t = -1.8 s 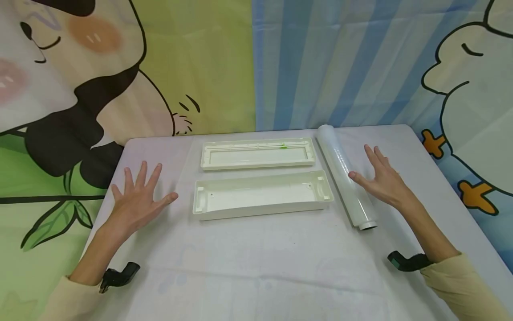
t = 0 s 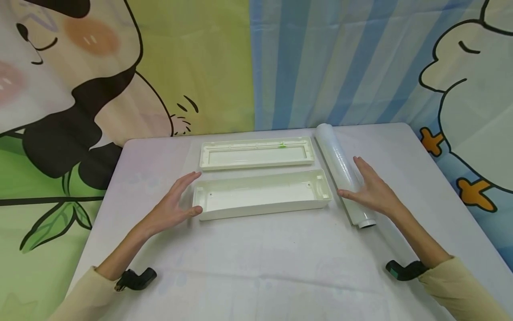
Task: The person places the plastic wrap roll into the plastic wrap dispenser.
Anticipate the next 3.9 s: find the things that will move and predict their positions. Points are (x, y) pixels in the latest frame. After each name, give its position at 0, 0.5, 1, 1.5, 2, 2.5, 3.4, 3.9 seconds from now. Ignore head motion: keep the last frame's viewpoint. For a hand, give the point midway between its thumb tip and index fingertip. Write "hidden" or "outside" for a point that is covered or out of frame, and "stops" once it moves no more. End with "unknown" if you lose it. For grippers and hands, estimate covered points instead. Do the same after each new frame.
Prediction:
right hand: (346, 175) (343, 180) (342, 185) (343, 187) (348, 192) (350, 199) (355, 201) (357, 200)

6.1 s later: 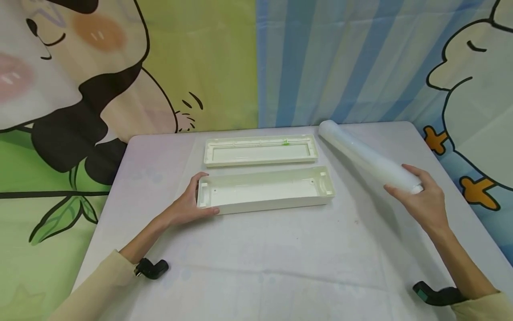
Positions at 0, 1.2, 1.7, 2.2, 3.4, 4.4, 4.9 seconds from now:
roll of clear plastic wrap: (370, 157) (381, 153) hidden hidden (269, 183) stops
right hand: (399, 176) (436, 165) unknown

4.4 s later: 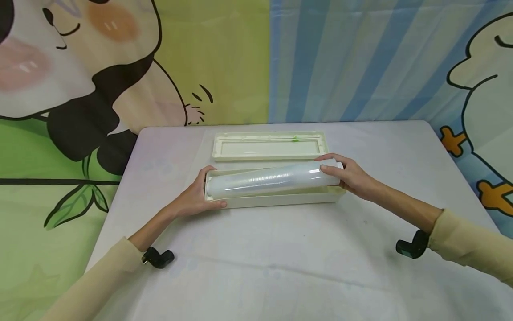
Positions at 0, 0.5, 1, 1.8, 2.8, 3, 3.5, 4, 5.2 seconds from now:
right hand: (316, 165) (315, 167) (313, 170) (311, 173) (311, 178) (311, 179) (310, 181) stops

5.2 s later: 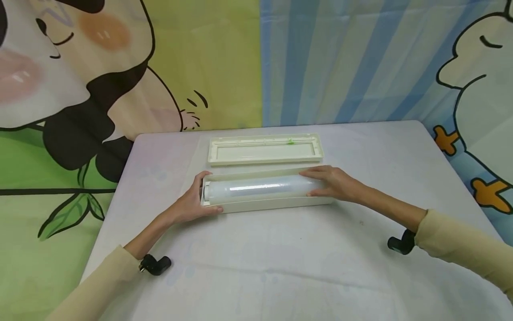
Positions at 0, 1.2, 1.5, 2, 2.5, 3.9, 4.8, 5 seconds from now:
right hand: (305, 185) (316, 174) (319, 159) (314, 146) (309, 145) stops

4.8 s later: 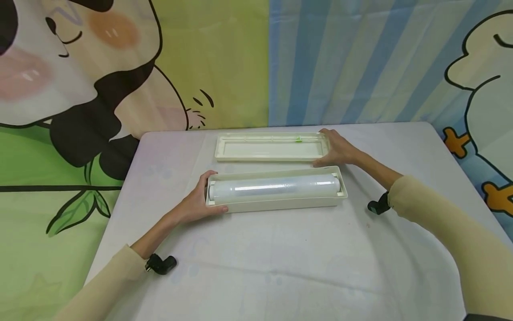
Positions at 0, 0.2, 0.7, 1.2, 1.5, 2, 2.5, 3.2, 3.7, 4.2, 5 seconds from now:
white dispenser lid with green label: (273, 147) (273, 147) (276, 145) (278, 143) (278, 138) (277, 145) (272, 148) (270, 150) (271, 152) (275, 150) (279, 154)
left hand: (219, 190) (219, 190) (220, 190) (219, 190) (219, 190) (218, 189) (198, 153) (214, 155) (214, 156) (213, 154) (214, 138)
right hand: (316, 148) (315, 148) (319, 142) (322, 139) (325, 136) (327, 140) (324, 142) (322, 142) (326, 132) stops

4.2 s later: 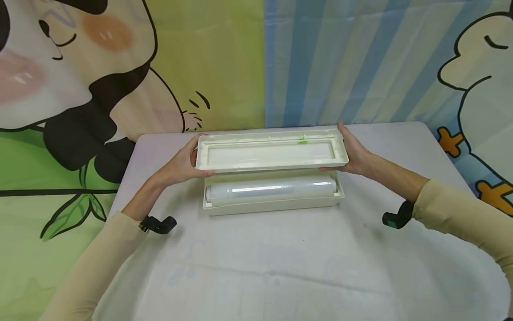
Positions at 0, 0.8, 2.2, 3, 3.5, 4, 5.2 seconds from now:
white dispenser lid with green label: (272, 152) (275, 155) (266, 149) (270, 162) (272, 171) (270, 181) (273, 193)
left hand: (210, 155) (210, 140) (205, 130) unknown

